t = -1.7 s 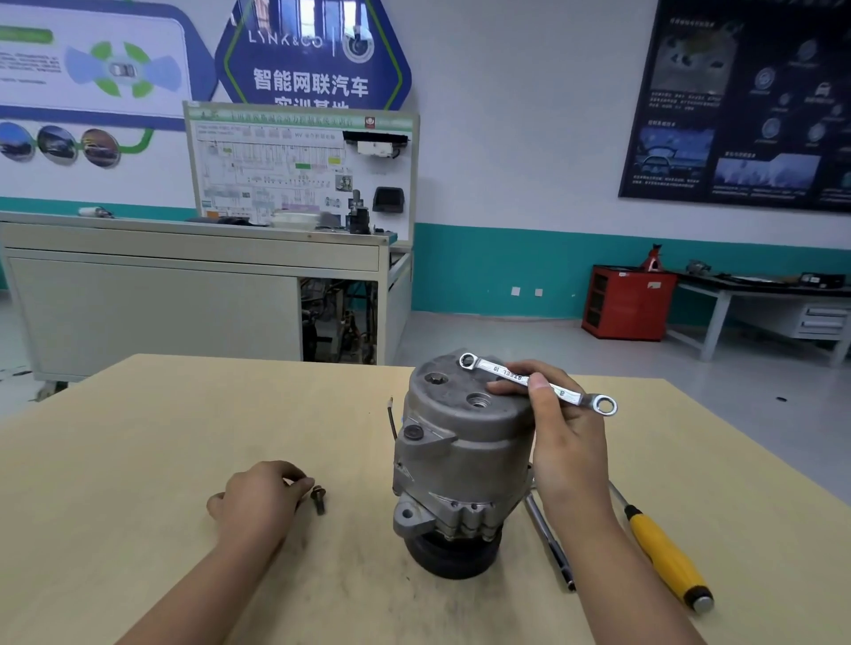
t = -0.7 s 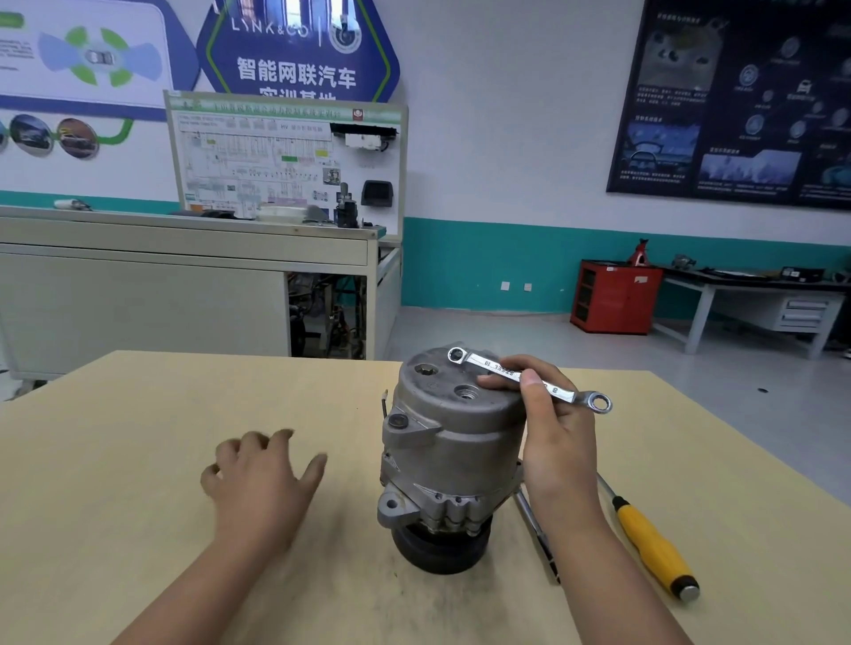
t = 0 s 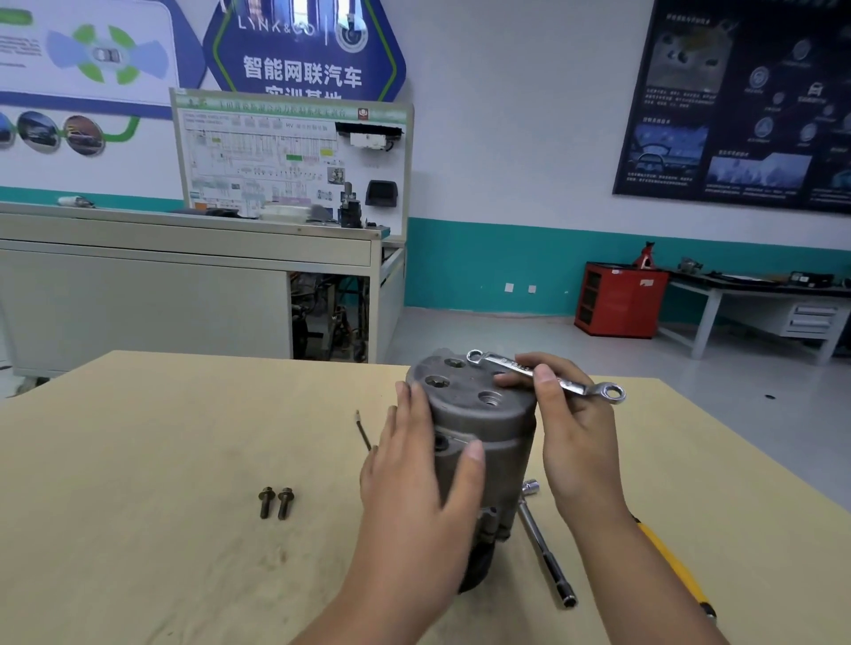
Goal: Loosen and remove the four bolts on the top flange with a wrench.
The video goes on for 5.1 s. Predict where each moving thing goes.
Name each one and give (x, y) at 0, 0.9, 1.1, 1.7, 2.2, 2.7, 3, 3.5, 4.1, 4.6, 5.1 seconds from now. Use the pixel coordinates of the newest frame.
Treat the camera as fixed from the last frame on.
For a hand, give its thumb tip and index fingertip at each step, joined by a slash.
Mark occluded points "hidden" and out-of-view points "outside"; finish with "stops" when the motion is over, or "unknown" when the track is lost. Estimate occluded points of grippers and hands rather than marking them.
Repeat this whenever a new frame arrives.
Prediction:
silver double-ended ring wrench: (545, 376) (550, 371) (578, 391) (558, 459) (600, 429) (548, 369) (500, 355) (428, 376) (591, 436) (553, 367) (447, 349)
dark flange bolt: (436, 382) (436, 382) (436, 382) (510, 403) (510, 405) (501, 407) (502, 409) (508, 402) (517, 391) (506, 403) hidden
left hand: (474, 426)/(413, 361) (468, 408)/(437, 356) (499, 440)/(457, 373) (520, 454)/(465, 391) (514, 459)/(488, 409) (531, 465)/(497, 403) (530, 469)/(497, 410) (517, 465)/(468, 389) (531, 466)/(472, 407) (513, 477)/(479, 423) (502, 486)/(477, 425)
right hand: (535, 362)/(511, 362) (547, 356)/(516, 363) (564, 366)/(540, 382) (543, 442)/(520, 425) (604, 405)/(566, 414) (535, 345)/(535, 366) (463, 350)/(478, 369) (430, 373)/(436, 377) (549, 408)/(519, 384) (540, 351)/(537, 346) (450, 361)/(461, 359)

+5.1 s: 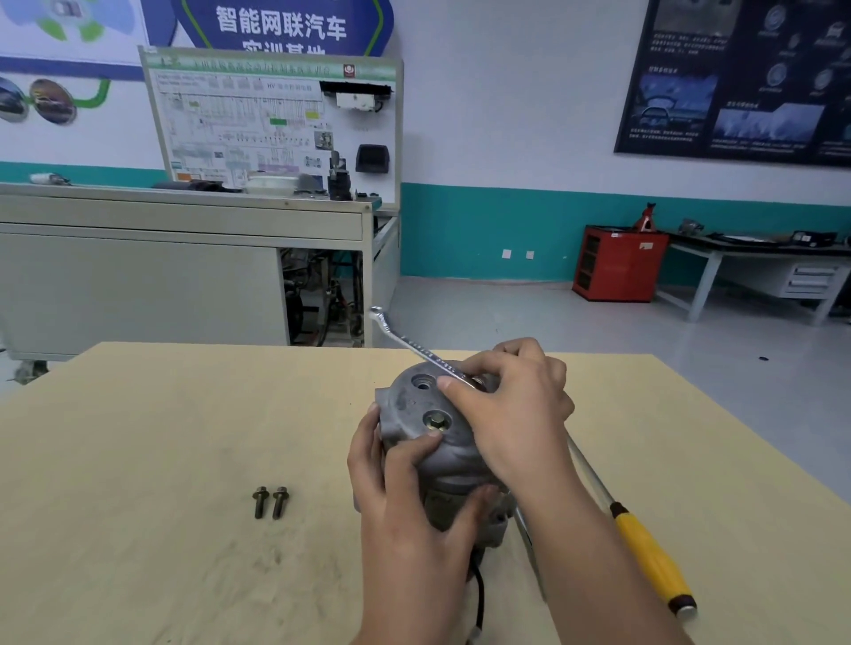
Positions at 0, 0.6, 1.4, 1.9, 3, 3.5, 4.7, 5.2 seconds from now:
silver double-ended ring wrench: (432, 358) (480, 454) (507, 354) (417, 378) (552, 371) (454, 345) (581, 366) (565, 378)
gray metal compressor: (449, 467) (451, 467) (443, 469) (446, 469) (448, 464) (449, 469) (456, 483) (450, 478)
left hand: (489, 496)/(461, 445) (490, 484)/(457, 442) (487, 496)/(443, 445) (483, 500)/(450, 444) (497, 493)/(451, 448) stops
right hand: (436, 369)/(447, 368) (479, 424)/(475, 392) (483, 346)/(475, 370) (419, 387)/(451, 392) (557, 355)/(534, 355) (450, 360)/(450, 369) (583, 360)/(584, 351) (550, 369)/(579, 359)

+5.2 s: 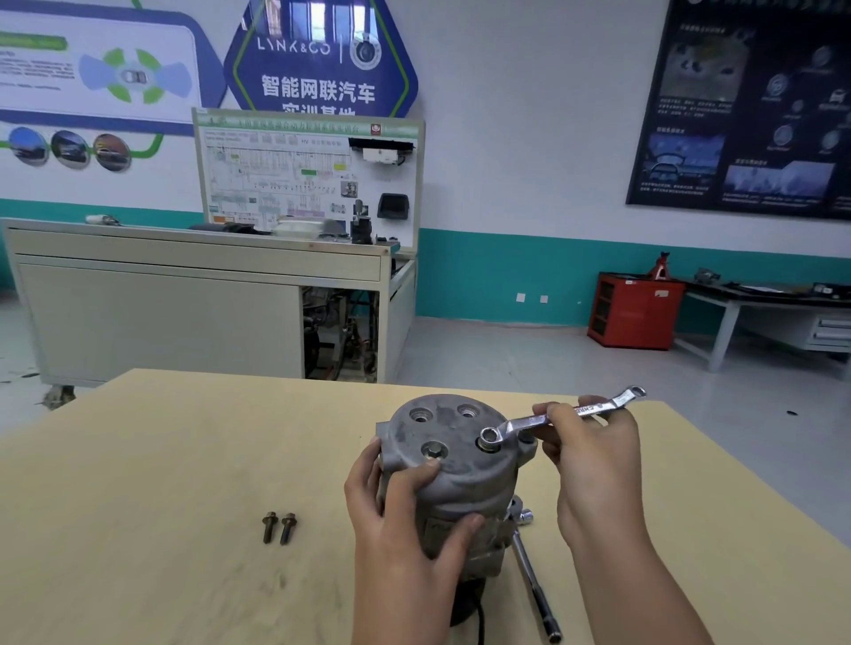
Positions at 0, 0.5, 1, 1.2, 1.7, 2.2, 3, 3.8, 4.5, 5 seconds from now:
silver double-ended ring wrench: (561, 415) (564, 427) (504, 392) (470, 390) (433, 456) (573, 473) (450, 386) (448, 462) (587, 445) (537, 400)
left hand: (480, 526)/(452, 478) (486, 524)/(458, 469) (489, 529)/(458, 472) (487, 530)/(454, 465) (488, 516)/(459, 456) (493, 522)/(453, 468) (486, 525)/(456, 471) (473, 516)/(454, 461) (485, 511)/(451, 473) (490, 509)/(457, 477)
right hand: (547, 407)/(574, 397) (549, 418)/(570, 413) (495, 385)/(487, 394) (456, 392)/(448, 389) (436, 446)/(444, 432) (585, 445)/(534, 439) (452, 395)/(452, 414) (437, 468)/(458, 435) (594, 434)/(538, 426) (499, 389)/(507, 412)

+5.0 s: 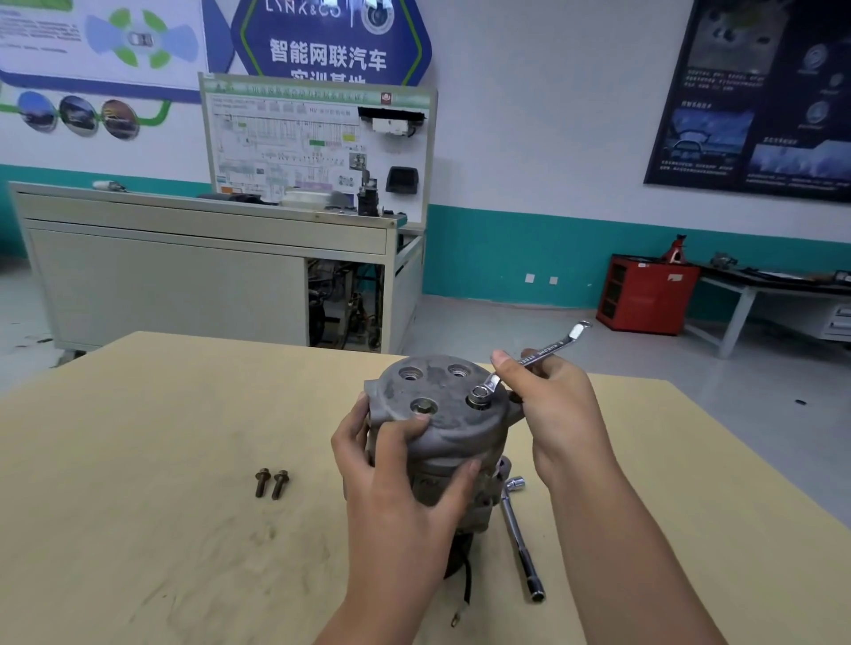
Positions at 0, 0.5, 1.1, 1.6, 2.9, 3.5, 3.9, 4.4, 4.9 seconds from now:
silver double-ended ring wrench: (529, 360) (489, 348) (446, 407) (565, 382) (556, 430) (506, 352) (419, 346) (424, 400) (567, 422)
left hand: (475, 466)/(440, 429) (479, 465)/(460, 422) (474, 462)/(453, 419) (481, 464)/(446, 419) (478, 472)/(446, 422) (483, 465)/(442, 420) (468, 476)/(444, 425) (467, 477)/(438, 427) (475, 473)/(443, 432)
right hand: (491, 349)/(497, 372) (471, 345)/(470, 332) (452, 399)/(450, 382) (558, 369)/(549, 358) (484, 401)/(491, 378) (495, 341)/(480, 357) (427, 351)/(424, 358) (464, 381)/(459, 372) (529, 396)/(529, 374)

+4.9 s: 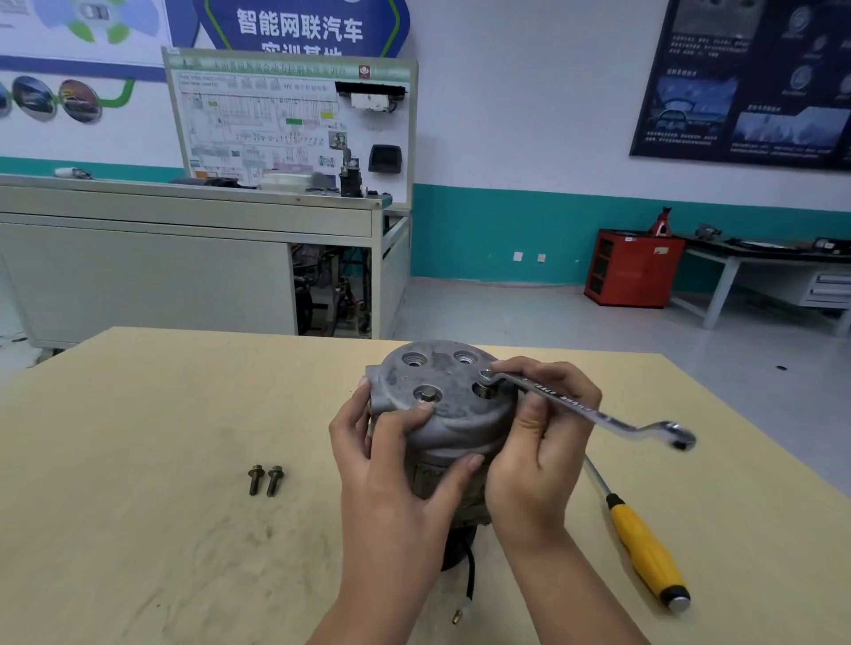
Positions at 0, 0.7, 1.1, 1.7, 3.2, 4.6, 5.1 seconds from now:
silver double-ended ring wrench: (578, 407) (515, 330) (526, 334) (547, 343) (549, 382) (557, 376) (540, 390)
dark flange bolt: (485, 386) (486, 385) (486, 384) (489, 382) (220, 480) (238, 485) (238, 485)
left hand: (481, 464)/(447, 423) (483, 456)/(447, 422) (511, 384)/(487, 358) (501, 374)/(484, 374) (230, 464)/(212, 481) (413, 422)/(417, 352) (468, 431)/(436, 380)
right hand: (536, 381)/(537, 358) (499, 318)/(489, 324) (508, 327)/(501, 327) (536, 332)/(534, 343) (525, 360)/(497, 354) (539, 362)/(499, 354) (504, 359)/(483, 370)

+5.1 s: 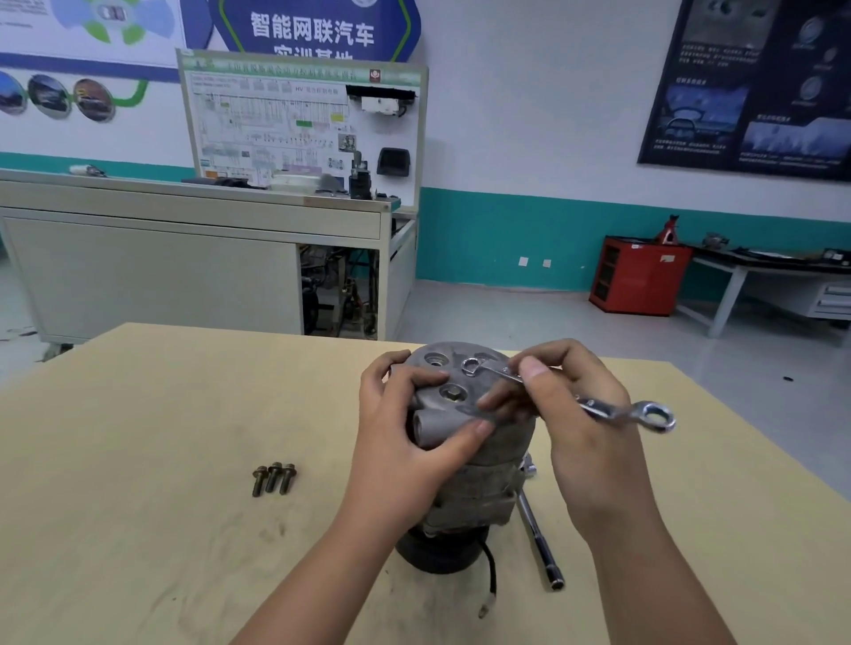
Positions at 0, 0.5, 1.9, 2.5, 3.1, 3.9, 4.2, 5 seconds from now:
silver double-ended ring wrench: (561, 394) (558, 430) (490, 348) (380, 356) (472, 445) (491, 345) (425, 336) (379, 379)
gray metal compressor: (456, 456) (452, 464) (441, 460) stops
left hand: (488, 432)/(455, 381) (525, 440)/(471, 393) (503, 427)/(464, 403) (471, 407)/(415, 363) (475, 425)/(443, 390) (501, 442)/(443, 393) (498, 441)/(442, 392) (481, 437)/(429, 369)
right hand: (525, 362)/(503, 373) (537, 369)/(517, 418) (460, 338)/(473, 355) (398, 355)/(398, 352) (453, 413)/(450, 379) (459, 351)/(467, 352) (427, 360)/(417, 359) (400, 387)/(406, 379)

